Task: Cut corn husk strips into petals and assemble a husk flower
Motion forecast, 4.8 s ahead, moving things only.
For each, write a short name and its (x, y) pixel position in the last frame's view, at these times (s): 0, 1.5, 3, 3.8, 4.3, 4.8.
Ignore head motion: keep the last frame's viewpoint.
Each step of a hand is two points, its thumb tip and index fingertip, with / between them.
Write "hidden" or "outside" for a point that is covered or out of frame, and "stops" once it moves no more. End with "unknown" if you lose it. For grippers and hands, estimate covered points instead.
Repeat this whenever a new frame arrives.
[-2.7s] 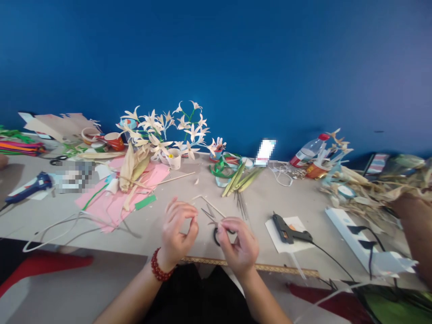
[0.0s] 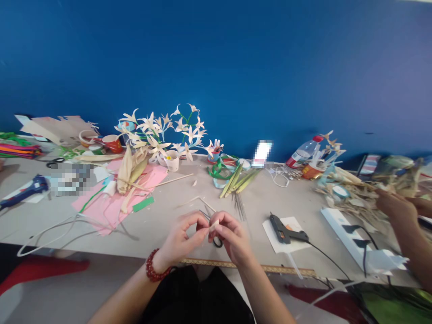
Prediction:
left hand: (208, 229)/(207, 235) (208, 224)/(207, 226) (205, 228)/(199, 231) (206, 234)/(201, 234) (202, 231)/(196, 234) (206, 229)/(203, 233)
right hand: (218, 225)/(216, 227) (215, 217)/(218, 223) (219, 232)/(217, 232) (208, 232)/(211, 233) (212, 231)/(213, 232) (210, 227)/(214, 231)

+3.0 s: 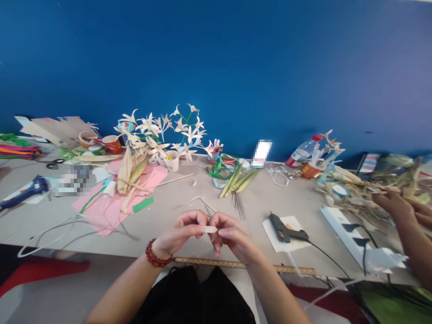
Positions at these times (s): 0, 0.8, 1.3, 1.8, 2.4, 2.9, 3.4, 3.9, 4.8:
small corn husk petal: (210, 229) (206, 232) (206, 232) (208, 229) (210, 230) (210, 227) (207, 232) (201, 223) (191, 182)
left hand: (205, 227)/(198, 230) (206, 233)/(200, 234) (201, 230)/(196, 233) (206, 229)/(203, 232) (201, 228)/(200, 234) (204, 226)/(204, 229) (201, 227)/(198, 232) (193, 219)/(192, 221) (185, 188)/(188, 185)
right hand: (219, 231)/(217, 231) (208, 231)/(211, 232) (212, 230)/(213, 231) (209, 226)/(213, 230) (215, 224)/(217, 228) (216, 222)/(218, 228) (226, 223)/(227, 228) (217, 219)/(220, 225) (216, 226)/(209, 223)

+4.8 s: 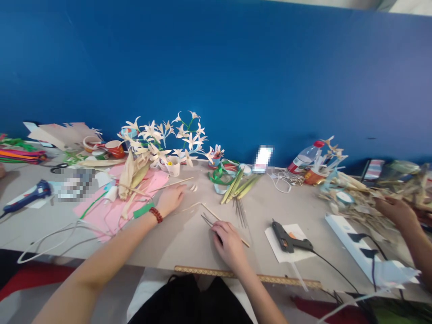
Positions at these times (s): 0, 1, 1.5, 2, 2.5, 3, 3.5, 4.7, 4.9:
narrow corn husk strip: (193, 206) (202, 224) (206, 226) (207, 234) (209, 225) (212, 226) (209, 235) (203, 220) (203, 216)
left hand: (186, 194)/(189, 191) (196, 218)/(198, 216) (202, 222)/(202, 222) (207, 229)/(208, 242) (206, 229)/(200, 238) (207, 232)/(204, 237) (206, 234)/(205, 240) (201, 223)/(200, 227) (200, 223)/(199, 227)
right hand: (217, 234)/(210, 231) (209, 221)/(207, 229) (209, 225)/(207, 231) (211, 227)/(207, 226) (212, 223)/(214, 230) (212, 225)/(214, 232) (217, 225)/(208, 228) (227, 240)/(228, 237) (230, 240)/(231, 239)

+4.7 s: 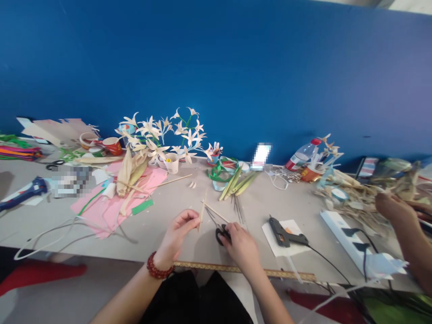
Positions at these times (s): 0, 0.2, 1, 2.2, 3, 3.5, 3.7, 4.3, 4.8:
narrow corn husk strip: (202, 214) (202, 211) (204, 209) (204, 209) (206, 229) (207, 217) (204, 214) (200, 209) (199, 208)
black-handled scissors: (219, 229) (219, 228) (211, 237) (211, 235) (218, 216) (228, 212) (227, 214) (213, 234) (213, 235)
left hand: (199, 219)/(198, 222) (198, 218)/(197, 222) (202, 218)/(200, 223) (202, 219)/(200, 224) (209, 229)/(204, 233) (208, 220)/(209, 221) (206, 216)/(205, 221) (203, 213)/(203, 219) (202, 214)/(201, 219)
right hand: (225, 236)/(226, 233) (228, 236)/(229, 235) (212, 249)/(213, 247) (210, 243)/(216, 247) (210, 226)/(216, 219) (215, 218)/(222, 219) (216, 221)/(222, 222) (211, 245)/(216, 244) (211, 246)/(218, 245)

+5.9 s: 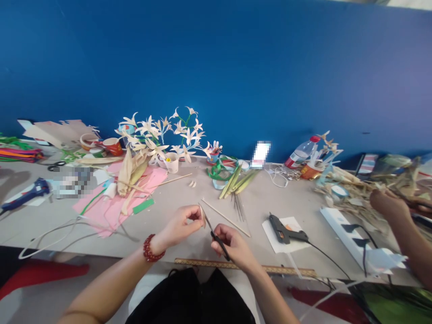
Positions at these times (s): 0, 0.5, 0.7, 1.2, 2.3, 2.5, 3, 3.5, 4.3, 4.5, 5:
narrow corn husk strip: (203, 216) (203, 216) (204, 217) (206, 228) (211, 216) (211, 215) (208, 211) (209, 210) (208, 207) (208, 207) (211, 209)
black-handled scissors: (213, 232) (213, 232) (213, 233) (224, 215) (231, 210) (224, 215) (218, 229) (219, 229) (219, 229) (218, 228) (222, 226)
left hand: (202, 222)/(202, 225) (206, 221)/(204, 226) (207, 222)/(205, 227) (205, 231)/(203, 237) (211, 216)/(212, 220) (209, 213)/(209, 217) (208, 210)/(209, 214) (209, 210)/(210, 213) (207, 207)/(209, 209) (208, 208)/(209, 210) (210, 209)/(211, 212)
right hand: (211, 244)/(218, 241) (212, 243)/(219, 242) (213, 243)/(219, 243) (213, 228)/(219, 223) (216, 217)/(222, 214) (217, 224)/(221, 223) (217, 240)/(221, 239) (219, 240)/(224, 239) (219, 241)/(222, 240) (216, 239)/(220, 239) (218, 232)/(223, 235)

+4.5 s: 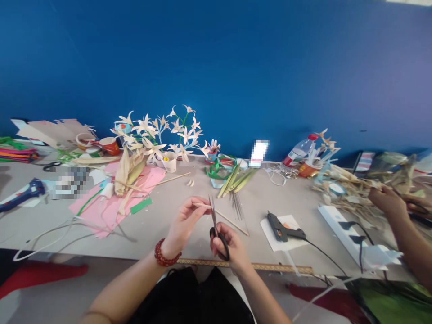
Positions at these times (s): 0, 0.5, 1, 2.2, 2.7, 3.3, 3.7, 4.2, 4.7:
narrow corn husk strip: (206, 206) (209, 208) (212, 224) (209, 209) (209, 209) (207, 218) (207, 225) (212, 218) (206, 212)
black-handled scissors: (215, 227) (220, 225) (231, 215) (214, 230) (213, 230) (222, 223) (226, 210) (230, 211) (214, 231)
left hand: (205, 207)/(207, 209) (207, 208)/(208, 211) (212, 221)/(209, 224) (208, 212)/(206, 219) (208, 211)/(205, 218) (208, 216)/(205, 223) (208, 225)/(205, 228) (211, 216)/(209, 222) (207, 212)/(204, 217)
right hand: (214, 238)/(218, 238) (215, 231)/(221, 234) (213, 225)/(221, 218) (211, 244)/(217, 240) (209, 242)/(217, 240) (215, 233)/(220, 231) (211, 225)/(218, 218) (214, 218)/(219, 215) (212, 245)/(218, 242)

